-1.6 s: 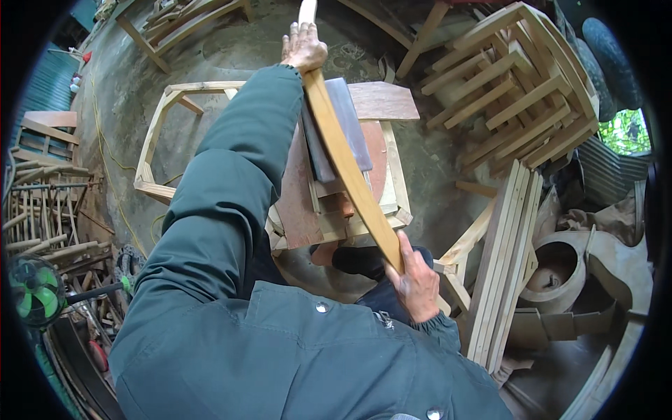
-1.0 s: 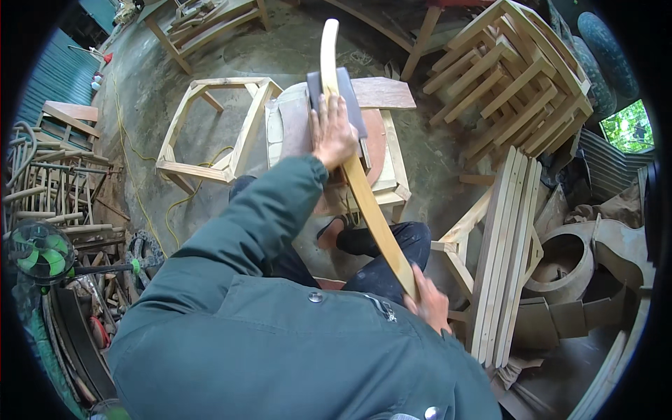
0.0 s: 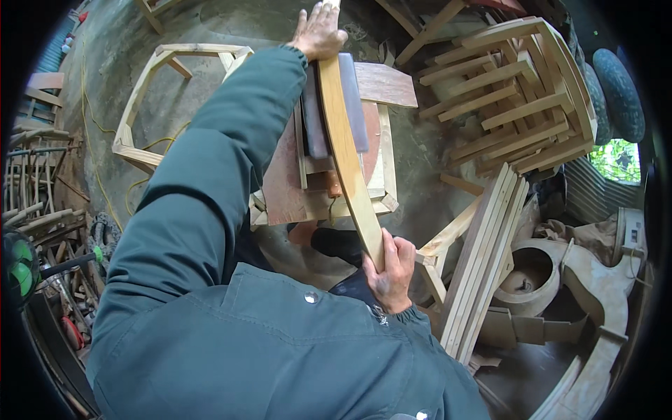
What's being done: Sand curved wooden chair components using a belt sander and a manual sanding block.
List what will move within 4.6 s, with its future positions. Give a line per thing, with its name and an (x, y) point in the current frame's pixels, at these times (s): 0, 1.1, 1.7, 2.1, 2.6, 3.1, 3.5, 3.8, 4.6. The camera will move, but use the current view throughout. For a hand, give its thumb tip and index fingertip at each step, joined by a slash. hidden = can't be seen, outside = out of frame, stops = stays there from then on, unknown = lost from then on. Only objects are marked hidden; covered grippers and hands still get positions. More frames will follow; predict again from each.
long curved wooden chair slat: (341, 136) (327, 86) (329, 45) (330, 74) (356, 184) (329, 83) (324, 49) (324, 67) (350, 236)
left hand: (341, 32)/(335, 4) (332, 24)/outside (333, 3)/outside (335, 27)/(320, 2) (365, 149)/(350, 104) (337, 38)/(320, 8) (326, 5)/outside (326, 21)/outside (354, 149)/(343, 105)
right hand: (366, 257)/(385, 230) (352, 192)/(352, 163) (331, 94)/(333, 70) (346, 151)/(345, 123) (370, 287)/(371, 270) (345, 165)/(343, 138) (329, 102)/(329, 79) (341, 138)/(336, 110) (390, 358)/(395, 340)

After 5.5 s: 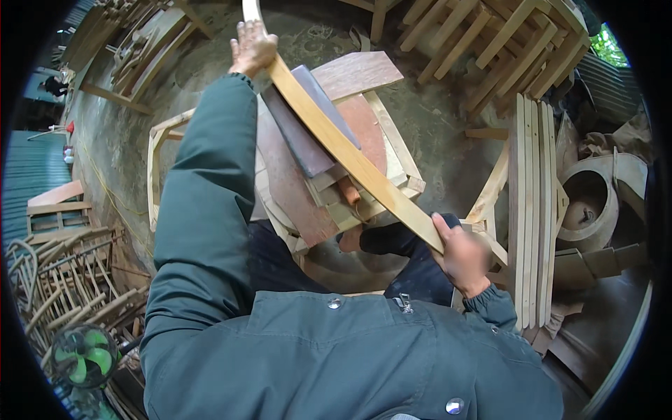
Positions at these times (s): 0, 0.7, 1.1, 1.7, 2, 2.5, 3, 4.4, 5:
long curved wooden chair slat: (331, 136) (335, 163) (370, 240) (332, 181) (323, 203) (151, 244) (438, 279) (383, 251) (381, 249)
left hand: (272, 35)/(256, 20) (278, 61)/(257, 42) (332, 149)/(306, 114) (283, 80)/(250, 60) (297, 147)/(238, 142) unknown
right hand: (435, 249)/(435, 216) (439, 278)/(441, 248) (483, 352)/(485, 344) (469, 289)/(469, 280) (445, 284)/(446, 273) (443, 302)/(459, 291) (520, 345)/(545, 332) (458, 326)/(466, 305) (455, 328)/(463, 304)

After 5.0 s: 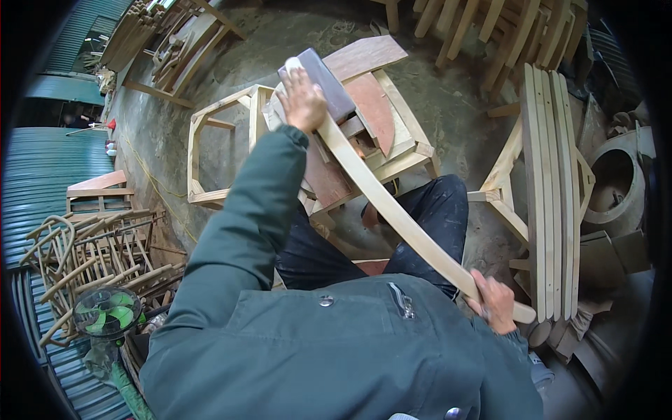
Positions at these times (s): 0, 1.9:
long curved wooden chair slat: (382, 199) (368, 135)
left hand: (315, 85)/(296, 67) (347, 98)/(332, 75)
right hand: (467, 300)/(474, 270) (466, 248)/(471, 259)

